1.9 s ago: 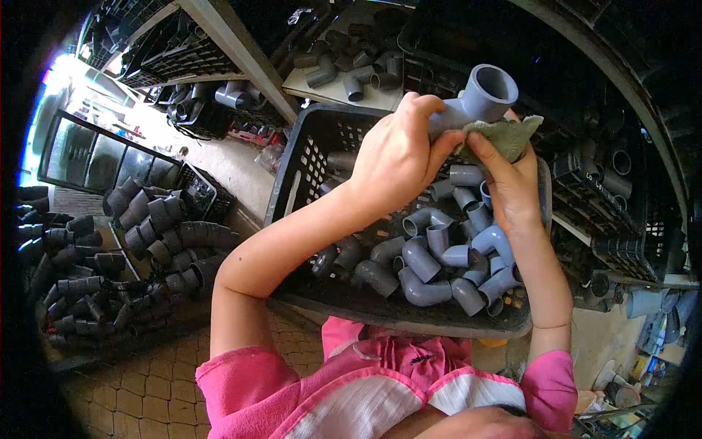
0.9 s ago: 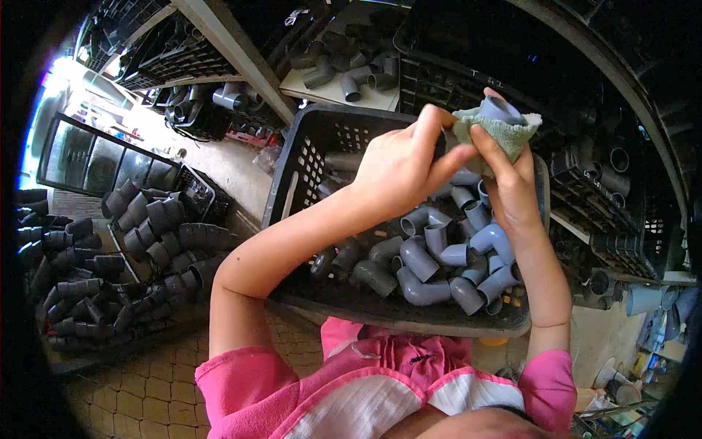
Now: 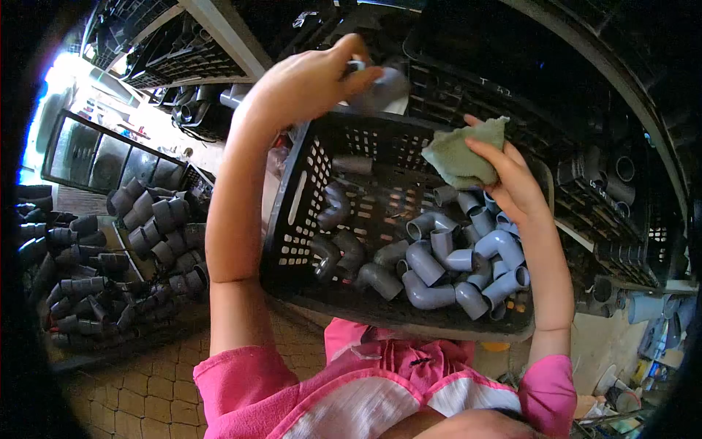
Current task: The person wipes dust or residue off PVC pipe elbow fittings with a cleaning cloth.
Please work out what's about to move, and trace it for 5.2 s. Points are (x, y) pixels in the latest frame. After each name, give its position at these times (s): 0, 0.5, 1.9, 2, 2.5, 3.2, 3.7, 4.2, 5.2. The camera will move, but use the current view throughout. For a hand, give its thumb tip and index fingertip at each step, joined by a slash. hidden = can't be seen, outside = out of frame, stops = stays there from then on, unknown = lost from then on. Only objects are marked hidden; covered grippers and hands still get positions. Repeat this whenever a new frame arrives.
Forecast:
green cleaning cloth: (465, 154) (448, 179) (460, 135) (465, 131) (463, 134) (567, 349) (553, 376) hidden hidden
white electric fan with orange base: hidden hidden hidden hidden hidden (552, 352) (540, 350) stops
left hand: (374, 73)/(358, 62) (370, 41)/(364, 28) (300, 244)/(306, 242) (324, 254)/(330, 252) (325, 248)/(329, 247) (304, 233)/(309, 233) (289, 228)/(293, 228) (274, 227)/(278, 225) (284, 225)/(288, 224)
right hand: (472, 142)/(467, 121) (456, 167)/(437, 147) (473, 135)/(473, 110) (480, 130)/(474, 107) (472, 132)/(463, 108) (580, 326)/(577, 329) (547, 372)/(575, 374) (545, 373)/(571, 373) (548, 366)/(574, 371)

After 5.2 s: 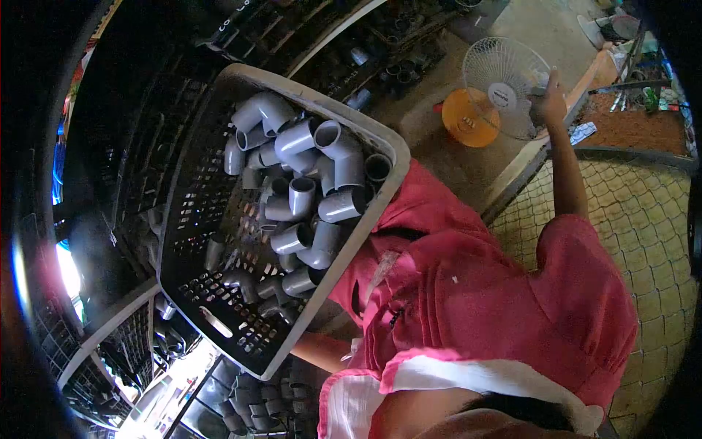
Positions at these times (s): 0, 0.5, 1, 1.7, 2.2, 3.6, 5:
green cleaning cloth: hidden hidden hidden (454, 85) hidden hidden (493, 112)
white electric fan with orange base: (501, 97) (507, 99) (508, 100) (478, 132) (510, 100) (499, 98) (387, 220)
left hand: (253, 322)/(257, 314) (254, 323)/(258, 315) (253, 330)/(258, 321) (173, 322)/(164, 305) (231, 295)/(223, 276) (234, 293)/(228, 273) (284, 210)/(270, 179)
right hand: (529, 95)/(553, 68) (534, 105)/(559, 85) (538, 91)/(555, 77) (414, 25)/(416, 44) (540, 149)/(560, 138) (531, 108)/(567, 97) (504, 89)/(504, 90)

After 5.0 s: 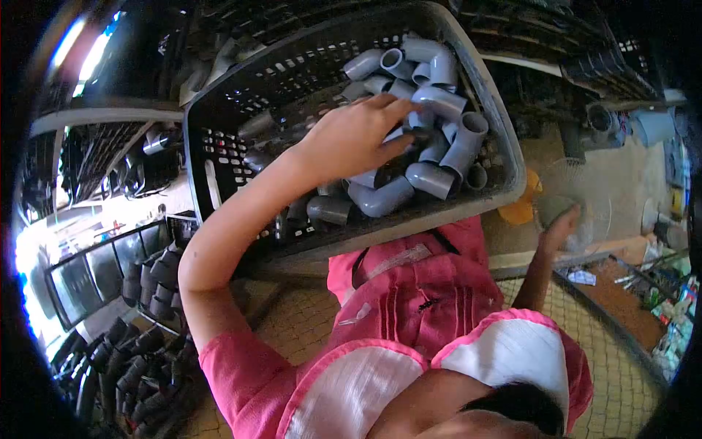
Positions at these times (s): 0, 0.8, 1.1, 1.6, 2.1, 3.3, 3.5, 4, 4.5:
green cleaning cloth: (554, 210) outside (238, 21) (289, 69) (339, 43) (317, 67) (329, 69) (323, 84) (322, 78)
gray PVC elbow fitting: (435, 102) (287, 25) (246, 57) (283, 80) (269, 58) (294, 70) (278, 51) (283, 47) (318, 62)
left hand: (403, 143)/(412, 111) (291, 24)/(263, 7) (266, 65)/(219, 25) (285, 97)/(239, 24) (273, 77)/(212, 27) (294, 91)/(257, 13) (273, 81)/(236, 23) (262, 70)/(222, 50) (297, 93)/(262, 53)
right hand: (576, 203)/(572, 202) outside (261, 59)/(232, 43) (312, 86)/(266, 43) (310, 14)/(320, 4) (310, 90)/(299, 53) (297, 51)/(295, 57) (301, 15)/(292, 44) (296, 9)/(292, 48)

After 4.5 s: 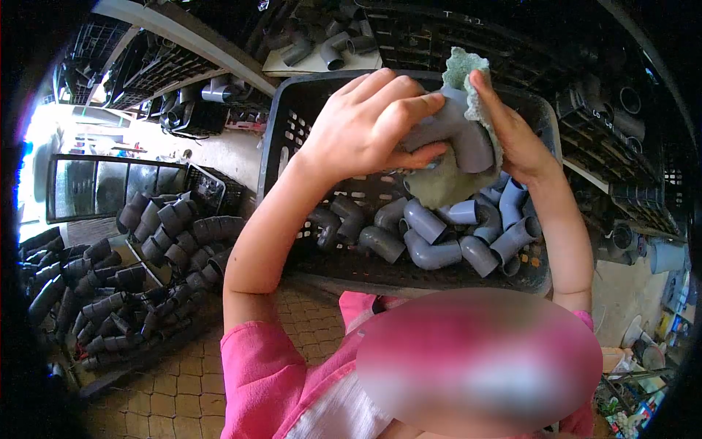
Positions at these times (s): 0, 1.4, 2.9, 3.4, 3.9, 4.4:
green cleaning cloth: (458, 143) (479, 106) (472, 95) (466, 101) (461, 111) (480, 92)
gray PVC elbow fitting: (456, 123) (459, 120) (460, 130) (442, 94) (431, 98) (404, 55)
left hand: (434, 145)/(437, 98) (434, 136)/(440, 85) (449, 145)/(440, 102) (424, 116)/(419, 62) (405, 101)/(426, 57) (426, 97)/(374, 31)
right hand: (476, 74)/(438, 95) (475, 67)/(448, 82) (468, 72)/(443, 86) (466, 87)/(440, 67) (451, 89)/(451, 62) (506, 61)/(482, 46)

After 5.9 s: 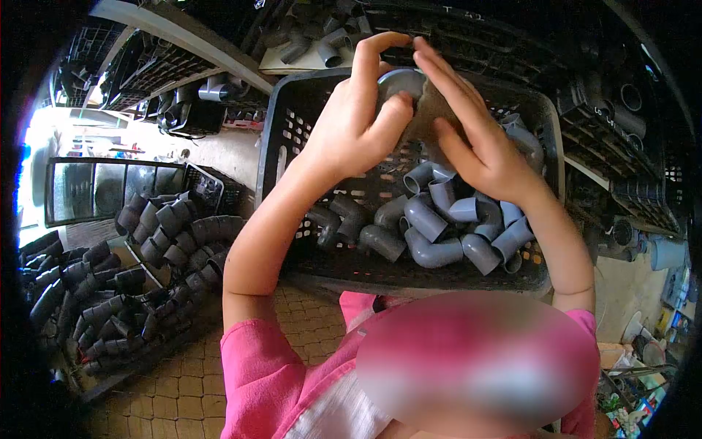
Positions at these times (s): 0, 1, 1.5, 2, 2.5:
green cleaning cloth: (430, 119) (451, 154) (451, 159) (461, 168) (473, 140)
gray PVC elbow fitting: (399, 90) (432, 117) (423, 129) (442, 151) (440, 106)
left hand: (407, 97)/(396, 38) (441, 130)/(449, 70) (443, 154)/(438, 66) (416, 115)/(430, 60) (424, 130)/(437, 72)
right hand: (438, 124)/(426, 55) (448, 86)/(425, 101) (439, 96)/(417, 105) (443, 100)/(417, 117) (472, 68)/(442, 90)

